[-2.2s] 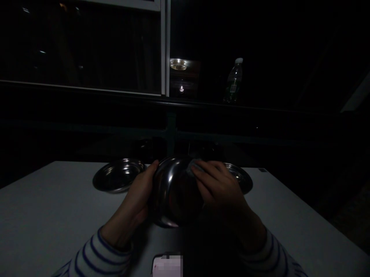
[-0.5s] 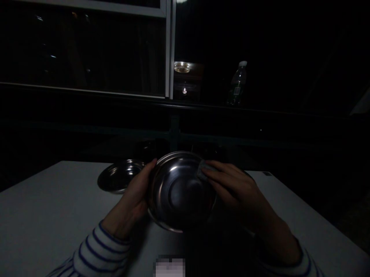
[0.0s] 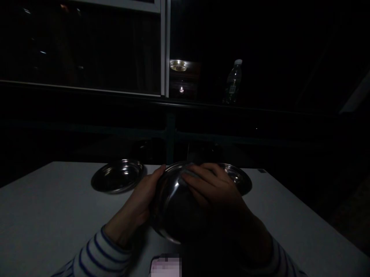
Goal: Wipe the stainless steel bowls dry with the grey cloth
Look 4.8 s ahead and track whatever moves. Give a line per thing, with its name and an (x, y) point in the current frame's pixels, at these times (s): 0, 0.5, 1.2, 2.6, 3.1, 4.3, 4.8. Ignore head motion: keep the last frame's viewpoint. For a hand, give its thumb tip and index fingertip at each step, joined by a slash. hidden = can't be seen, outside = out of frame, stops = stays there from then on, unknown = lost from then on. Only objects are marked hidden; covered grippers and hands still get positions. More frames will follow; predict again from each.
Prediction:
stainless steel bowl: (180, 202) (172, 182) (167, 173) (162, 170) (169, 174) (168, 178) (163, 171)
grey cloth: (190, 172) (196, 166) (193, 170) (174, 184) (166, 188) (165, 187) (171, 184)
left hand: (166, 167)/(171, 173) (150, 161)/(156, 163) (143, 158)/(145, 157) (137, 159)/(146, 158) (137, 160)/(145, 160) (142, 163)/(148, 164) (137, 159)/(144, 157)
right hand: (196, 183)/(186, 174) (201, 179)/(190, 169) (196, 186)/(184, 177) (169, 206)/(161, 196) (166, 206)/(157, 198) (163, 209)/(154, 199) (173, 202)/(163, 190)

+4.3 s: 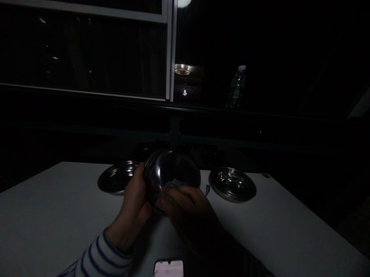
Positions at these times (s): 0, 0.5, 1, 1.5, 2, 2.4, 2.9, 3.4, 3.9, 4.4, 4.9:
stainless steel bowl: (172, 181) (167, 174) (175, 179) (180, 192) (182, 197) (181, 199) (183, 196) (186, 197) (184, 200) (177, 192) (171, 184)
grey cloth: (171, 190) (176, 187) (171, 191) (179, 181) (188, 170) (181, 176) (193, 165) (194, 163) (187, 177) (179, 190) (179, 193)
left hand: (147, 166)/(154, 166) (143, 162)/(150, 160) (146, 164)/(153, 163) (163, 167)/(171, 176) (166, 168)/(174, 180) (171, 170)/(174, 185) (167, 168)/(171, 181) (162, 167)/(174, 188) (164, 170)/(172, 188) (163, 173)/(167, 176) (151, 167)/(155, 166)
right hand: (168, 211)/(160, 201) (178, 205)/(169, 193) (175, 209)/(166, 198) (180, 198)/(172, 186) (186, 191)/(177, 179) (179, 198)/(170, 187) (196, 183)/(186, 171) (198, 179)/(189, 170) (173, 208)/(164, 193) (161, 224)/(153, 214) (160, 224)/(151, 216)

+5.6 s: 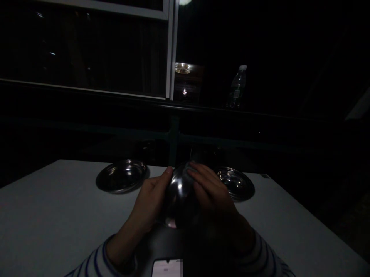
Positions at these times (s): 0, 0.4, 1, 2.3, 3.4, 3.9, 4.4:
stainless steel bowl: (184, 195) (180, 187) (170, 177) (185, 190) (174, 175) (176, 182) (177, 186)
grey cloth: (191, 167) (204, 162) (174, 181) (204, 162) (203, 162) (188, 170) (193, 168)
left hand: (174, 168)/(175, 191) (156, 163)/(162, 165) (148, 168)/(152, 161) (167, 168)/(173, 176) (146, 161)/(155, 157) (154, 164)/(160, 166) (154, 164)/(161, 167)
right hand: (195, 184)/(184, 173) (210, 170)/(202, 158) (171, 212)/(161, 195) (207, 175)/(198, 158) (206, 179)/(199, 160) (192, 185)/(184, 172) (196, 180)/(192, 170)

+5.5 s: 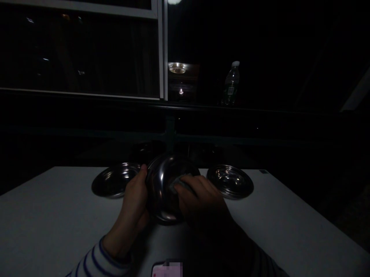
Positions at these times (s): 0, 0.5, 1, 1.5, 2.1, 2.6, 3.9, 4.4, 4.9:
stainless steel bowl: (173, 189) (176, 193) (171, 189) (169, 184) (170, 182) (170, 182) (178, 193) stops
grey cloth: (182, 184) (187, 172) (176, 187) (184, 186) (179, 187) (189, 183) (185, 182) (196, 172) (187, 182)
left hand: (151, 168)/(158, 173) (152, 169)/(161, 173) (149, 168)/(157, 171) (144, 166)/(151, 166) (142, 164)/(152, 163) (143, 164)/(152, 164) (154, 168)/(161, 173) stops
right hand: (185, 190)/(178, 183) (187, 185)/(181, 175) (182, 191)/(175, 184) (182, 198)/(175, 190) (182, 203)/(174, 195) (185, 200)/(178, 193) (189, 189)/(183, 180) (193, 184)/(188, 176) (192, 189)/(185, 181)

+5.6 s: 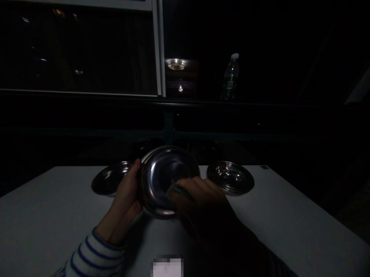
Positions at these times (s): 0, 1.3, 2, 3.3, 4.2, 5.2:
stainless steel bowl: (169, 182) (169, 182) (169, 182) (171, 191) (167, 183) (174, 191)
grey cloth: (178, 190) (181, 189) (182, 187) (188, 173) (191, 176) (175, 186)
left hand: (145, 163)/(153, 165) (146, 163)/(154, 166) (144, 162)/(151, 164) (150, 164)/(157, 167) (146, 163)/(154, 166) (153, 166)/(160, 169)
right hand: (185, 195)/(178, 189) (182, 199)/(176, 193) (186, 197)/(180, 193) (192, 182)/(184, 176) (195, 181)/(187, 176) (178, 197)/(172, 188)

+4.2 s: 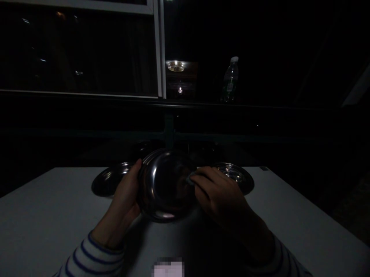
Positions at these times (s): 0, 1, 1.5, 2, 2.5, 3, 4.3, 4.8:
stainless steel bowl: (169, 185) (176, 193) (182, 198) (180, 200) (178, 195) (180, 201) (174, 193) (177, 193)
grey cloth: (193, 178) (178, 188) (173, 193) (178, 183) (176, 182) (181, 171) (175, 187) (194, 164)
left hand: (148, 165)/(156, 168) (155, 168)/(162, 171) (161, 169)/(168, 176) (164, 169)/(169, 178) (161, 168)/(165, 176) (159, 167)/(166, 189) (147, 162)/(159, 183) (155, 166)/(158, 187)
right hand: (197, 183)/(189, 178) (181, 199)/(175, 191) (171, 203)/(166, 193) (173, 198)/(167, 185) (164, 209)/(156, 195) (179, 191)/(168, 183) (160, 223)/(151, 216) (198, 172)/(190, 163)

